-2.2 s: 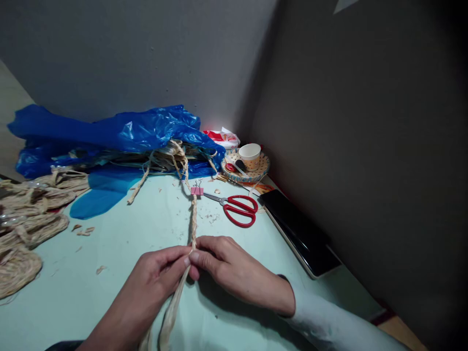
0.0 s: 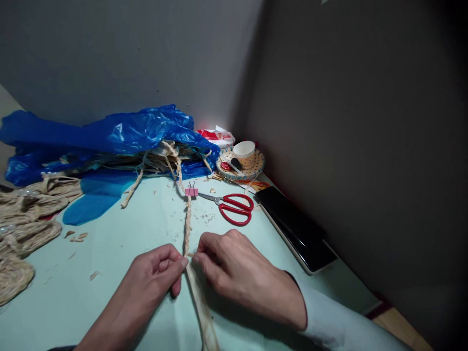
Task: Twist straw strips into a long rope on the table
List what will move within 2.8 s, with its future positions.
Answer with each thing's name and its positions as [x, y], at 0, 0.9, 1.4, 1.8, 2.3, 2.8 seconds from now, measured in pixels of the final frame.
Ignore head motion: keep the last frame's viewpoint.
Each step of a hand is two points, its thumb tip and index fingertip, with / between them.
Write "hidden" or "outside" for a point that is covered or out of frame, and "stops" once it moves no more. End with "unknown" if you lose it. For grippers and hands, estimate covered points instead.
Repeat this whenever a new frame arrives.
left hand: [193, 258]/[177, 279] [196, 265]/[188, 271] [188, 268]/[182, 288] unknown
right hand: [198, 257]/[205, 270] [186, 259]/[181, 275] [194, 258]/[192, 275] [189, 262]/[182, 280] [185, 259]/[179, 280] [198, 265]/[209, 282]

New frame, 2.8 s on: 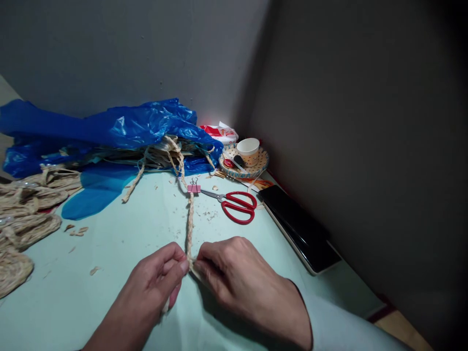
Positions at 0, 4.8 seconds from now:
left hand: [196, 255]/[181, 281] [197, 278]/[196, 287]

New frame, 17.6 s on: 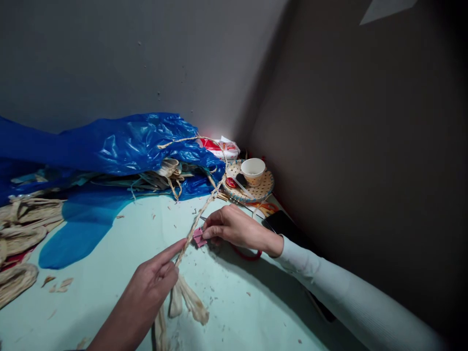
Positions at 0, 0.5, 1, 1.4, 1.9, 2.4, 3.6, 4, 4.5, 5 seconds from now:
braided straw rope: [196, 222] [195, 224] [193, 226] [195, 227] [196, 222] [186, 208] [190, 214] [189, 211] [190, 219] [187, 216]
pink binder clip: [199, 237] [203, 234] [198, 239] [197, 243] [192, 242] [190, 222] [196, 221] stops
left hand: [182, 266]/[186, 240] [182, 266]/[185, 240] [182, 269]/[187, 239] [180, 273]/[187, 238] [181, 271]/[190, 244] [186, 246]/[185, 256] unknown
right hand: [200, 236]/[202, 242] [206, 234]/[207, 240] [203, 237]/[205, 244] [201, 240]/[205, 246] [195, 243]/[203, 246] [188, 219]/[188, 213] [192, 263]/[190, 251] [201, 264]/[200, 267] [207, 265]/[204, 273] [201, 195]/[192, 204]

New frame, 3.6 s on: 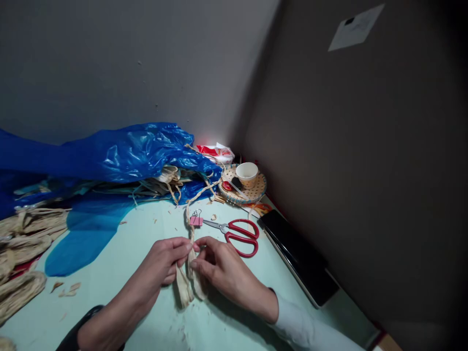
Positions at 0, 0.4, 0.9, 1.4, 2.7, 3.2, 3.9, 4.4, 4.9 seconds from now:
right hand: [193, 262]/[190, 251] [202, 262]/[201, 266] [207, 263]/[204, 271] [199, 199]/[192, 207] [176, 162]/[174, 165] [173, 168]/[175, 170] [176, 169]/[177, 171] [173, 171]/[176, 170] [174, 164]/[177, 162]

